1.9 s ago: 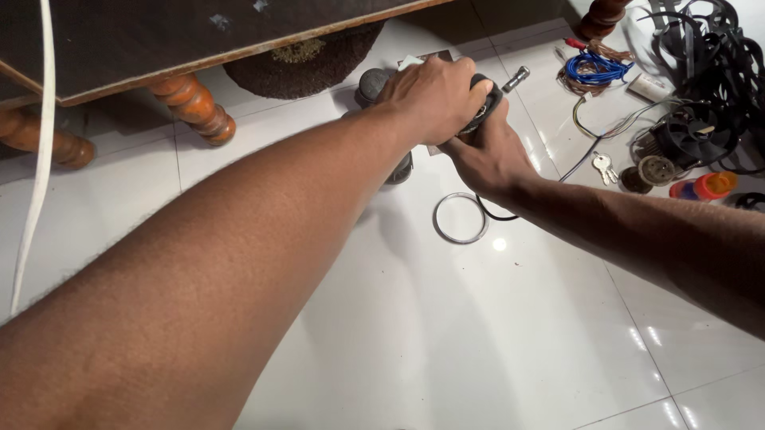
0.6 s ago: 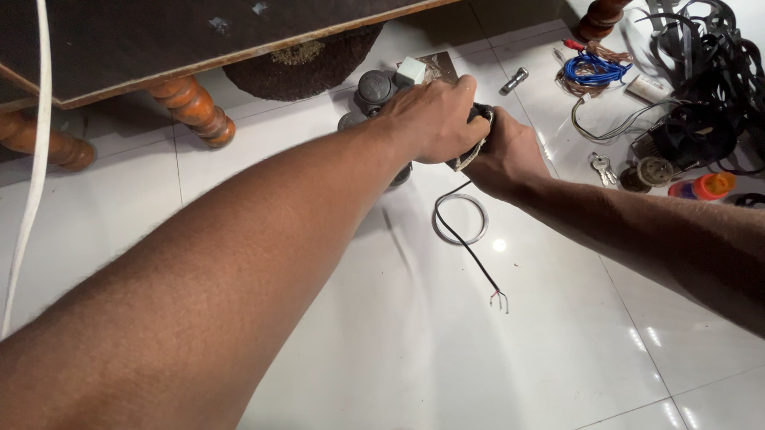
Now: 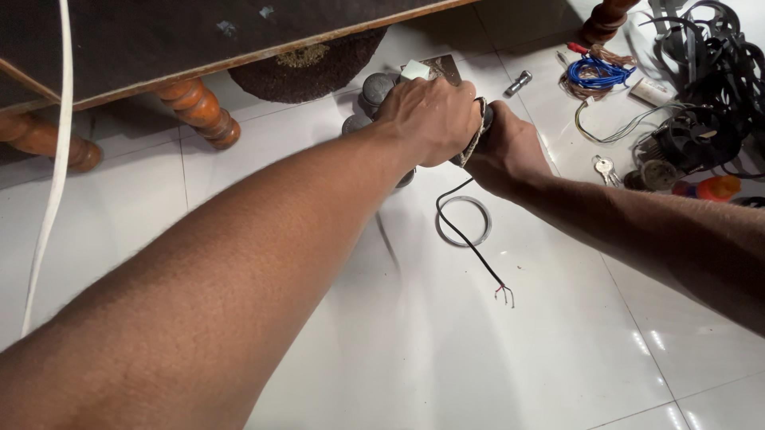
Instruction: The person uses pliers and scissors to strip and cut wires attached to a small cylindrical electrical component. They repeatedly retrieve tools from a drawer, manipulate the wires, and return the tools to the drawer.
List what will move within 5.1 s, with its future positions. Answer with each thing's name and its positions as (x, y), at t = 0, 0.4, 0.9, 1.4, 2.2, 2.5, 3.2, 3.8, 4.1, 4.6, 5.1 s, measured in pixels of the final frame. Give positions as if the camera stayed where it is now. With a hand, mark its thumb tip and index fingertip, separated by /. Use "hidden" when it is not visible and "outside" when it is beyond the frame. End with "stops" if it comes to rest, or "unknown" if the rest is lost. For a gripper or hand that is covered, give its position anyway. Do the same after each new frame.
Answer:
small brass-colored cylindrical component with black cable: (484, 124) (482, 130) (477, 138) (484, 126) (479, 144) (478, 140) (479, 127) (483, 124) (487, 124) (490, 126) (482, 130)
dark cloth with pale stitched edge: (471, 134) (466, 141) (464, 144) (472, 138) (472, 140) (468, 132) (476, 101) (476, 118) (474, 112) (473, 124) (450, 132)
left hand: (479, 101)/(453, 114) (478, 112)/(447, 141) (479, 109)/(455, 115) (479, 100)/(450, 139) (477, 105)/(451, 127) (480, 101)/(450, 117) (490, 94)/(466, 90) (482, 82)/(455, 90) (480, 77)/(456, 89) (476, 103)/(448, 108) (456, 114)/(448, 140)
right hand: (454, 149)/(484, 127) (456, 146)/(488, 128) (444, 147)/(485, 127) (451, 140)/(490, 117) (461, 137)/(488, 111) (451, 143)/(476, 121) (453, 135)/(490, 108) (446, 130)/(483, 106) (440, 131)/(487, 106) (453, 135)/(484, 100) (462, 166)/(479, 116)

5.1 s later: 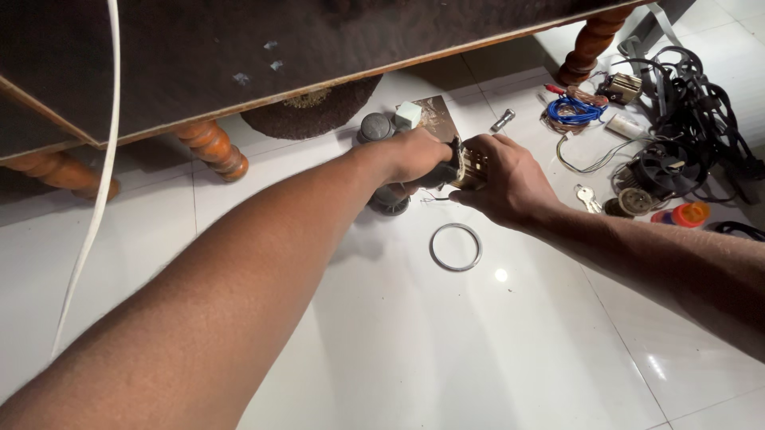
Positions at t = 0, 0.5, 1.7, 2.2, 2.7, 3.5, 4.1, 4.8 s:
small brass-colored cylindrical component with black cable: (473, 167) (476, 170) (491, 156) (476, 184) (475, 182) (485, 197) (489, 177) (500, 182)
dark cloth with pale stitched edge: (445, 170) (445, 177) (485, 169) (469, 181) (467, 176) (440, 137) (474, 178) (479, 169)
left hand: (449, 154)/(444, 177) (445, 165)/(436, 144) (508, 199)/(468, 143) (458, 229)/(455, 172) (455, 223)/(453, 178) (437, 150)/(423, 145) (491, 179)/(479, 188) (497, 185)/(463, 193)
right hand: (457, 200)/(470, 156) (470, 197)/(481, 165) (502, 139)/(487, 127) (459, 193)/(462, 177) (460, 201)/(469, 170) (479, 217)/(474, 184) (493, 146)/(499, 175) (502, 150)/(493, 159)

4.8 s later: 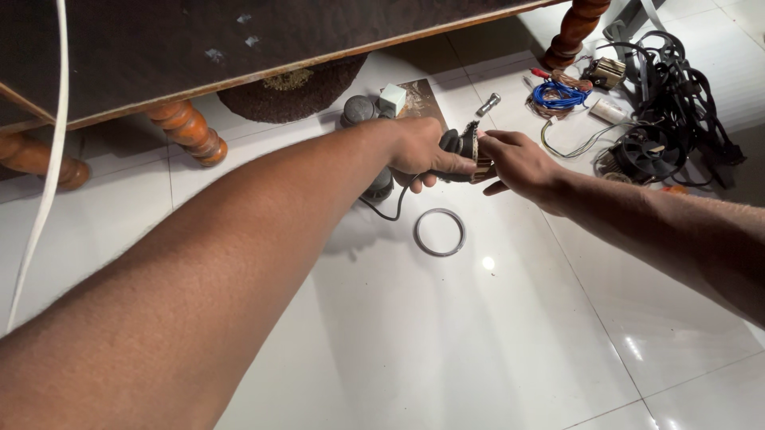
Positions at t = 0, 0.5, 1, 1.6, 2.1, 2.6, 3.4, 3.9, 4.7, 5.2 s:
small brass-colored cylindrical component with black cable: (480, 166) (473, 163) (468, 160) (492, 156) (572, 180) (548, 181) (562, 185) (496, 167) (467, 164) (467, 172)
dark cloth with pale stitched edge: (459, 153) (449, 147) (441, 158) (435, 164) (364, 179) (424, 136) (388, 58) (469, 162) (434, 182) (423, 187)
left hand: (476, 168)/(444, 177) (476, 139)/(430, 166) (463, 163)/(434, 176) (455, 173)/(439, 185) (366, 198)/(337, 196) (414, 148)/(405, 130) (400, 57)/(368, 58) (468, 180)/(481, 146) (450, 174)/(431, 177) (435, 177)/(419, 190)
right hand: (483, 134)/(475, 144) (455, 187)/(470, 155) (467, 191)/(480, 157) (497, 179)/(519, 153) (572, 197)/(605, 196) (548, 199)/(575, 201) (558, 200)/(590, 201) (486, 190)/(496, 191) (461, 196)/(469, 163) (472, 198)/(469, 161)

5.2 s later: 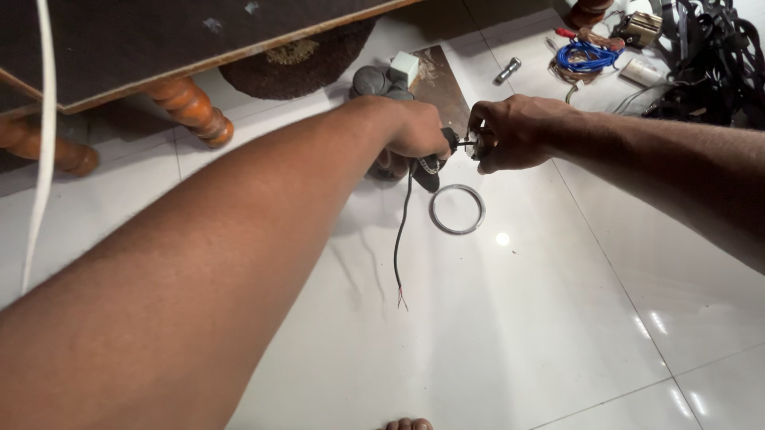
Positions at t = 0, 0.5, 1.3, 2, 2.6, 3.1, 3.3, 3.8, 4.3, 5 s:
small brass-colored cylindrical component with black cable: (479, 143) (499, 166) (532, 189) (549, 220) (563, 215) (563, 216) (563, 214) (551, 179) (551, 171) (537, 183)
dark cloth with pale stitched edge: (432, 161) (433, 180) (426, 196) (391, 203) (392, 185) (409, 131) (387, 59) (509, 175) (521, 148) (496, 176)
left hand: (444, 150)/(428, 165) (439, 174)/(421, 187) (433, 194)/(408, 195) (376, 204)/(375, 198) (369, 182)/(377, 174) (404, 127)/(391, 122) (386, 60)/(372, 55) (524, 156)/(519, 168) (542, 144)/(538, 138) (505, 179)/(497, 172)
right hand: (485, 172)/(481, 131) (501, 192)/(506, 163) (522, 207)/(536, 198) (538, 230)/(553, 236) (546, 224)/(568, 229) (557, 225)/(560, 215) (552, 216)/(561, 216) (535, 151)/(537, 185) (553, 126)/(529, 155) (522, 161)/(518, 179)

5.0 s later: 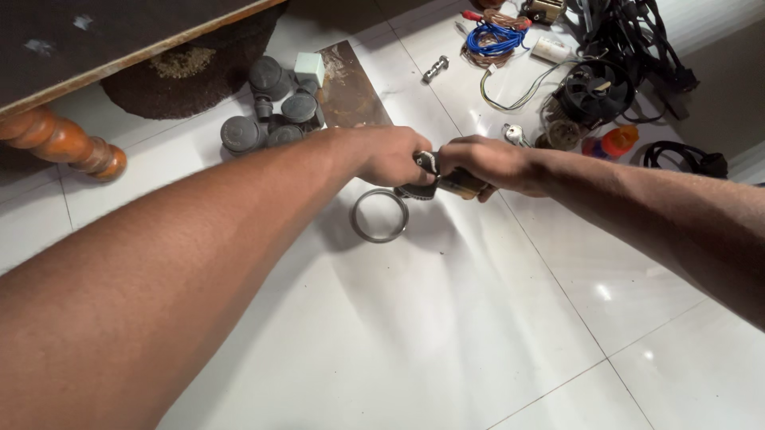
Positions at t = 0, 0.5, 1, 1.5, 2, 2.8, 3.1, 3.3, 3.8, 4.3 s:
small brass-colored cylindrical component with black cable: (461, 182) (432, 181) (448, 174) (519, 175) (526, 165) (533, 160) (536, 165) (540, 155) (566, 107) (721, 22)
dark cloth with pale stitched edge: (421, 178) (390, 196) (391, 184) (341, 172) (318, 154) (329, 152) (378, 153) (385, 161) (453, 129) (564, 75)
left hand: (429, 181)/(422, 174) (417, 188)/(393, 204) (410, 183)/(383, 194) (326, 175)/(318, 170) (304, 165)/(292, 160) (308, 154)/(308, 149) (363, 172)/(365, 149) (385, 174)/(378, 154) (469, 114)/(449, 137) (583, 61)/(562, 10)
right hand: (442, 162)/(444, 178) (425, 212)/(431, 187) (456, 202)/(455, 179) (526, 199)/(527, 183) (509, 181)/(534, 178) (522, 179)/(538, 172) (528, 188)/(543, 172) (528, 177)/(532, 161) (547, 119)/(556, 116) (696, 49)/(726, 6)

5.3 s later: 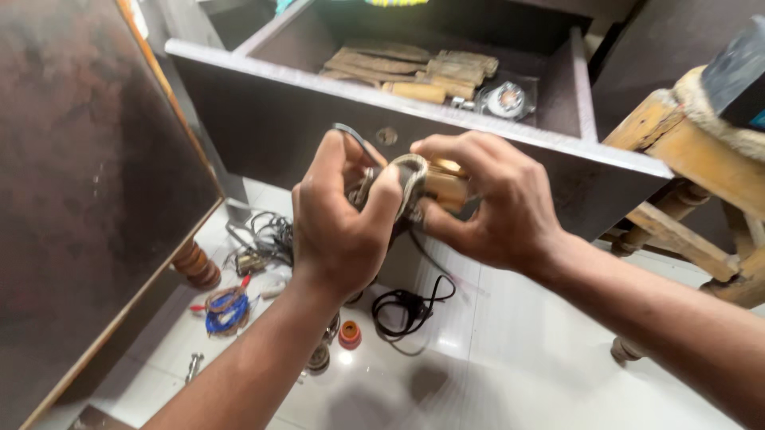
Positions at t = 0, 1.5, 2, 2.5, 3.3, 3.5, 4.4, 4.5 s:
small brass-colored cylindrical component with black cable: (445, 185) (481, 113) (488, 116) (487, 110) (453, 84) (452, 84) hidden hidden
dark cloth with pale stitched edge: (400, 191) (437, 112) (459, 102) (458, 110) (413, 102) (408, 103) (408, 94) (411, 92)
left hand: (388, 170)/(373, 174) (448, 82)/(419, 98) (461, 89)/(439, 98) (465, 98)/(462, 87) (417, 82)/(410, 76) (414, 84)/(408, 83) (426, 64)/(407, 58) (427, 61)/(412, 51)
right hand: (430, 197)/(426, 149) (491, 123)/(492, 103) (496, 128)/(496, 100) (501, 121)/(496, 96) (452, 96)/(452, 73) (454, 96)/(452, 72) (424, 101)/(421, 106) (429, 107)/(424, 114)

